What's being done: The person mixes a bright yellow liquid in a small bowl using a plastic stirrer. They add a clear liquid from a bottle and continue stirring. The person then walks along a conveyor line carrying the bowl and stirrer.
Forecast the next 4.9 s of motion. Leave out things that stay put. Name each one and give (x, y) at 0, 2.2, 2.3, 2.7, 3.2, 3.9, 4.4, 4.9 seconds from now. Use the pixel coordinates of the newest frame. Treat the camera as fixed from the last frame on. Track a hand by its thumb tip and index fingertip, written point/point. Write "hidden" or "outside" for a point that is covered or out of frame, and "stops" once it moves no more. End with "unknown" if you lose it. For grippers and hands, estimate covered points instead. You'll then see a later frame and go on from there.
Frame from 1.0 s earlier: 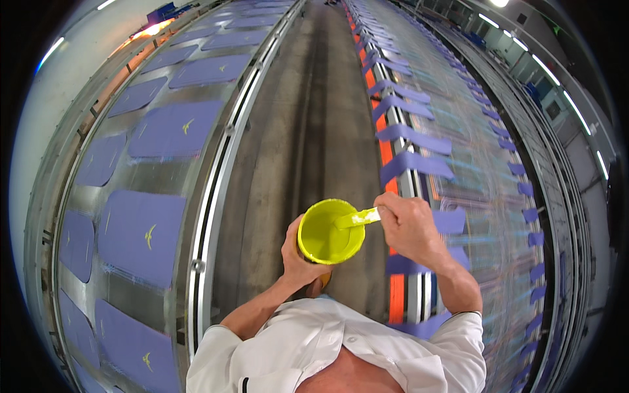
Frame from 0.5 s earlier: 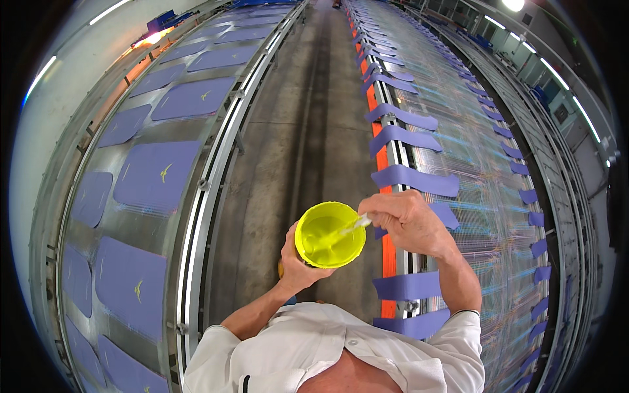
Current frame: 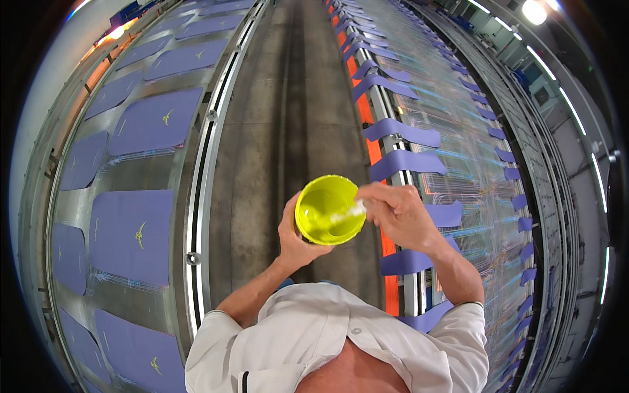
small bowl of yellow ink: (330, 210) (317, 28) (318, 26) (317, 19) (308, 7) outside outside outside
white plastic stirrer: (347, 213) (324, 10) (324, 8) (315, 2) outside outside outside outside
left hand: (335, 241)/(305, 193) (320, 37)/(306, 22) (321, 36)/(307, 21) (323, 26)/(309, 16) (310, 12)/(300, 4) (314, 4)/outside outside outside
right hand: (371, 204)/(360, 201) (330, 4)/(329, 6) (329, 3)/(329, 4) (324, 1)/outside outside outside outside outside

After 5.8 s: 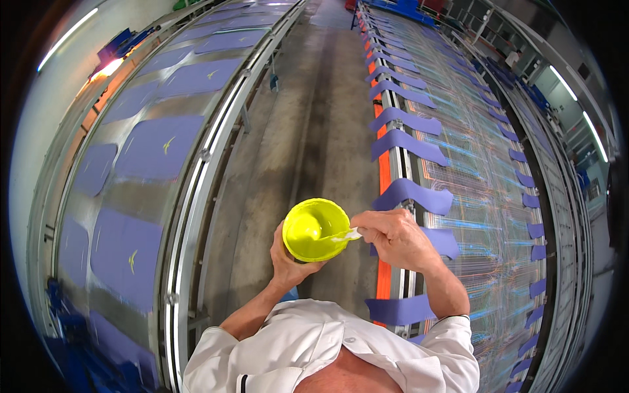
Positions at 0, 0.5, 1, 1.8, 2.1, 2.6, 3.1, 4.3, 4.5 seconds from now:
small bowl of yellow ink: (316, 231) (322, 125) (327, 73) (339, 39) (333, 30) (336, 22) (337, 18) (339, 4) (341, 3)
white plastic stirrer: (343, 237) (339, 107) (343, 55) (341, 23) (341, 17) (346, 9) (343, 4) outside outside
left hand: (327, 257)/(293, 217) (328, 146)/(305, 113) (335, 86)/(315, 67) (340, 47)/(328, 34) (336, 36)/(324, 26) (341, 27)/(328, 19) (340, 21)/(329, 15) (342, 6)/(334, 2) (344, 6)/(336, 1)
right hand: (363, 229)/(354, 224) (353, 102)/(348, 100) (354, 54)/(348, 51) (348, 22)/(345, 20) (349, 16)/(344, 14) (354, 10)/(349, 7) (349, 5)/(346, 3) outside outside

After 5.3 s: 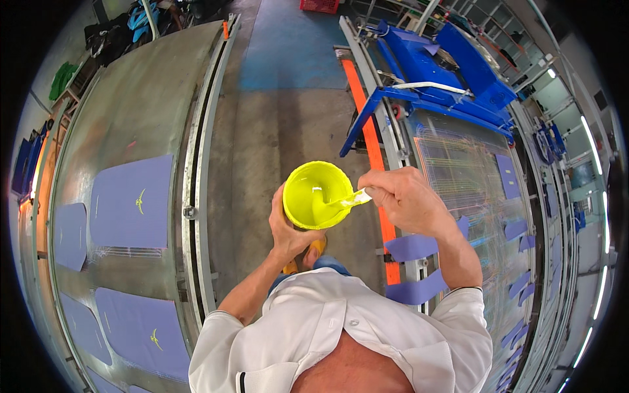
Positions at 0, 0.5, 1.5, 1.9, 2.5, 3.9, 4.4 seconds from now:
small bowl of yellow ink: (317, 196) (315, 131) (300, 52) (308, 43) (322, 33) (352, 25) (355, 26)
white plastic stirrer: (351, 200) (345, 106) (308, 28) (314, 19) (341, 8) (360, 10) (366, 11)
left hand: (329, 223)/(291, 182) (323, 154)/(288, 121) (302, 66)/(284, 47) (311, 53)/(294, 37) (326, 42)/(319, 29) (349, 32)/(349, 18) (349, 33)/(351, 18)
right hand: (370, 190)/(362, 186) (360, 101)/(351, 97) (325, 29)/(317, 26) (325, 21)/(322, 17) (349, 17)/(346, 11) (367, 14)/(366, 9) (373, 14)/(370, 10)

